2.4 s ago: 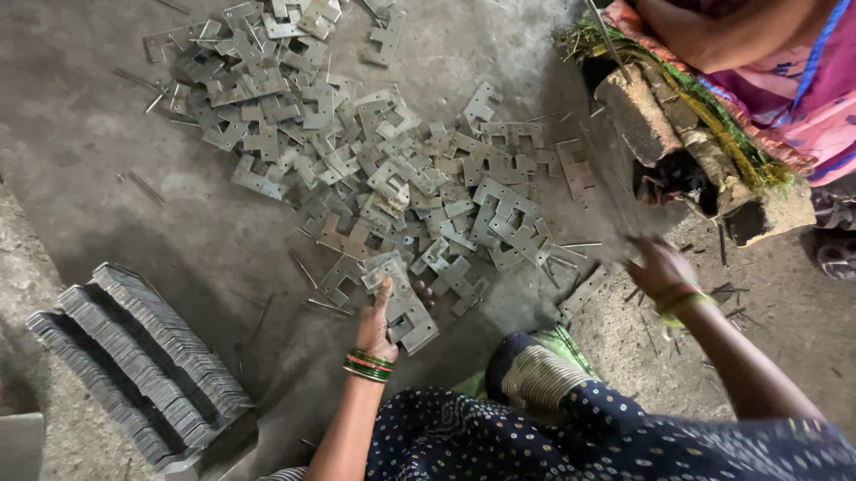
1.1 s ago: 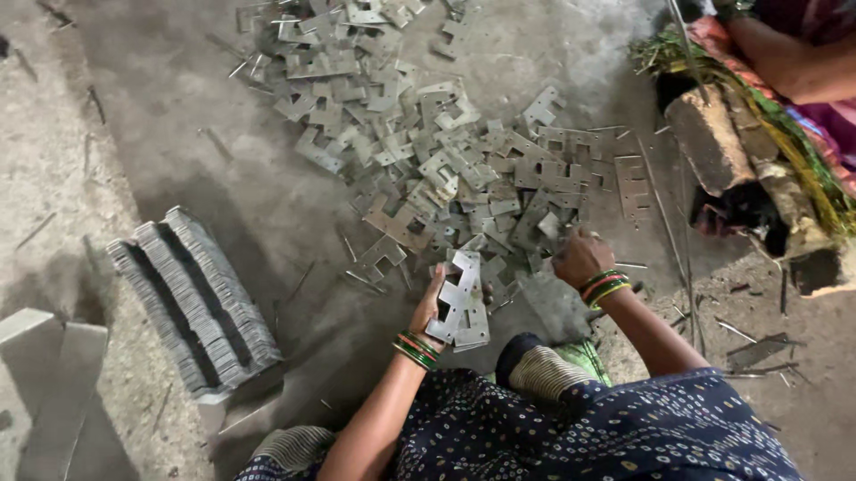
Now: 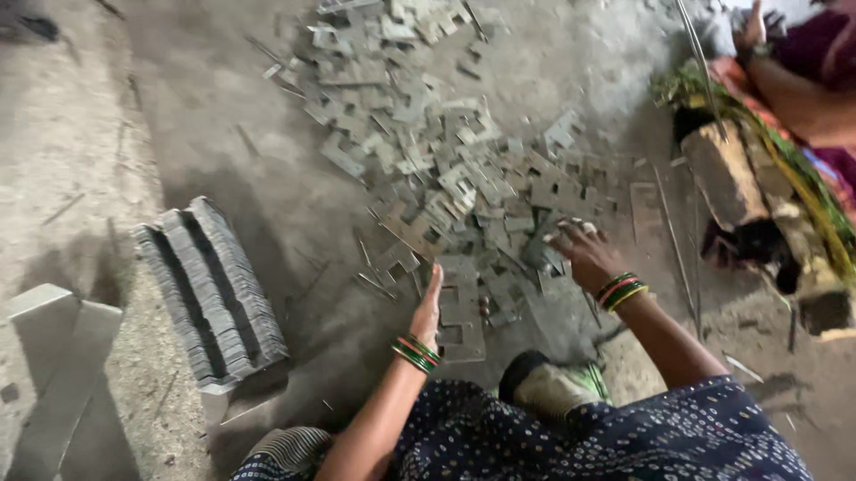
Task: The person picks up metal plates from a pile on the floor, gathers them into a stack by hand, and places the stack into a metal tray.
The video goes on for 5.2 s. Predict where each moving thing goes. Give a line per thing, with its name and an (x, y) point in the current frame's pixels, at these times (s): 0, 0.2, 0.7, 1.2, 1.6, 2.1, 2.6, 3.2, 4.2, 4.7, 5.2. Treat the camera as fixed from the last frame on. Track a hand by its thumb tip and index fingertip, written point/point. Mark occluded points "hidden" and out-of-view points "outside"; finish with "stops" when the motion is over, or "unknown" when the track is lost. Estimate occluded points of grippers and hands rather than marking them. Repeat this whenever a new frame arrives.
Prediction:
stack of notched metal plates: (459, 309) (454, 315) (446, 320) (458, 324) (457, 305) (432, 311) (446, 313) (442, 312) (444, 311) (437, 307) (452, 311)
notched silver metal plate: hidden hidden hidden hidden hidden hidden hidden hidden (507, 278) (536, 135) (554, 164)
notched gray metal plate: hidden hidden hidden hidden hidden hidden hidden (571, 258) (571, 258) (571, 258) (551, 257)
left hand: (434, 268)/(464, 270) (442, 285)/(456, 286) (446, 293)/(455, 286) (450, 295)/(461, 292) (421, 273)/(453, 270) (396, 276)/(442, 282) (415, 280)/(454, 289) (413, 278)/(447, 284) (404, 275)/(446, 276) (405, 279)/(442, 280) (427, 281)/(464, 286)
right hand: (577, 253)/(552, 238) (563, 249)/(544, 236) (558, 256)/(544, 253) (580, 282)/(576, 260) (586, 267)/(589, 251) (573, 278)/(565, 264) (562, 272)/(558, 260) (504, 302)/(517, 272) (509, 294)/(512, 270) (503, 289)/(505, 263) (569, 263)/(572, 246)

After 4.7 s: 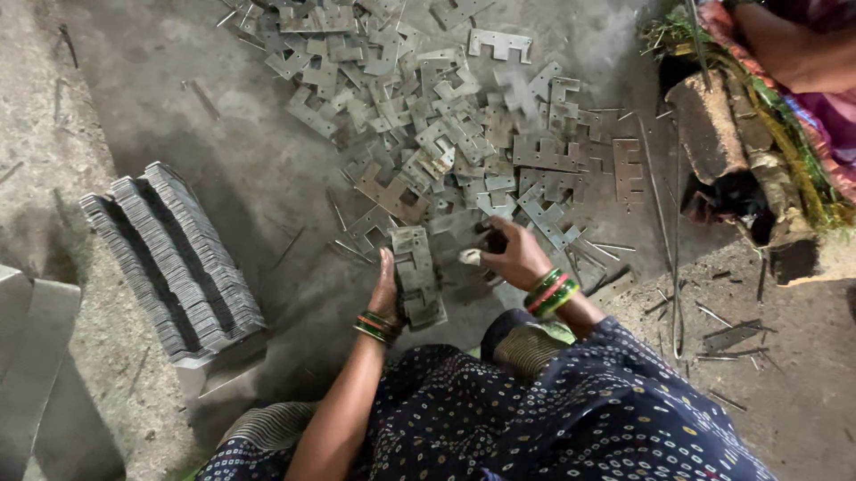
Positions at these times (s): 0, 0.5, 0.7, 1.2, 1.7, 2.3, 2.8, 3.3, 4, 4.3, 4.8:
stack of notched metal plates: (417, 277) (432, 280) (436, 278) (436, 279) (434, 291) (423, 269) (415, 296) (405, 260) (415, 252) (401, 253) (407, 260)
notched silver metal plate: (515, 91) (535, 123) (535, 123) (535, 123) (535, 123) hidden hidden hidden hidden hidden hidden
notched silver metal plate: hidden hidden (566, 18) (583, 63) stops
notched gray metal plate: (547, 218) (532, 222) (465, 254) (433, 258) hidden hidden hidden hidden hidden hidden hidden
left hand: (383, 249)/(421, 249) (405, 250)/(444, 254) (407, 238)/(445, 242) (413, 258)/(423, 251) (414, 275)/(437, 264) (392, 248)/(421, 240) (395, 276)/(405, 265) (388, 247)/(403, 238) (391, 249)/(404, 237) (378, 249)/(397, 237) (380, 251)/(400, 239)
right hand: (484, 255)/(485, 229) (550, 228)/(554, 211) (525, 233)/(517, 218) (558, 191)/(548, 178) (529, 169)/(525, 149) (509, 246)/(492, 226) (479, 130)/(451, 120) (486, 147)/(490, 119) (510, 168)/(518, 157) (504, 178)/(510, 173) (464, 172)/(453, 154)

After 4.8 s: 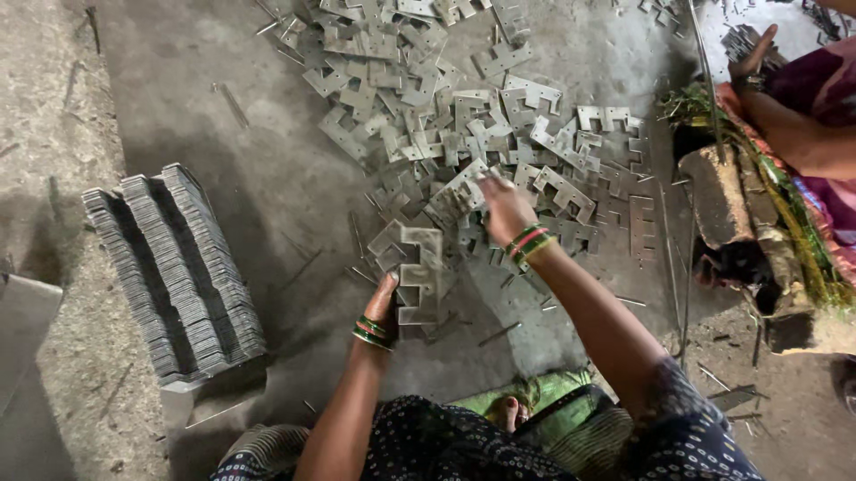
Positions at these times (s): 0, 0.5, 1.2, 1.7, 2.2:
stack of notched metal plates: (419, 283) (417, 284) (406, 276) (379, 289) (380, 292)
rusty notched metal plate: hidden hidden (401, 261) (369, 273) hidden
left hand: (394, 272)/(412, 262) (384, 272)/(404, 264) (369, 276)/(400, 264) (350, 287)/(372, 272) (343, 296)/(363, 280)
right hand: (484, 204)/(474, 185) (478, 208)/(469, 182) (480, 211)/(450, 198) (455, 210)/(449, 186) (434, 225)/(442, 207)

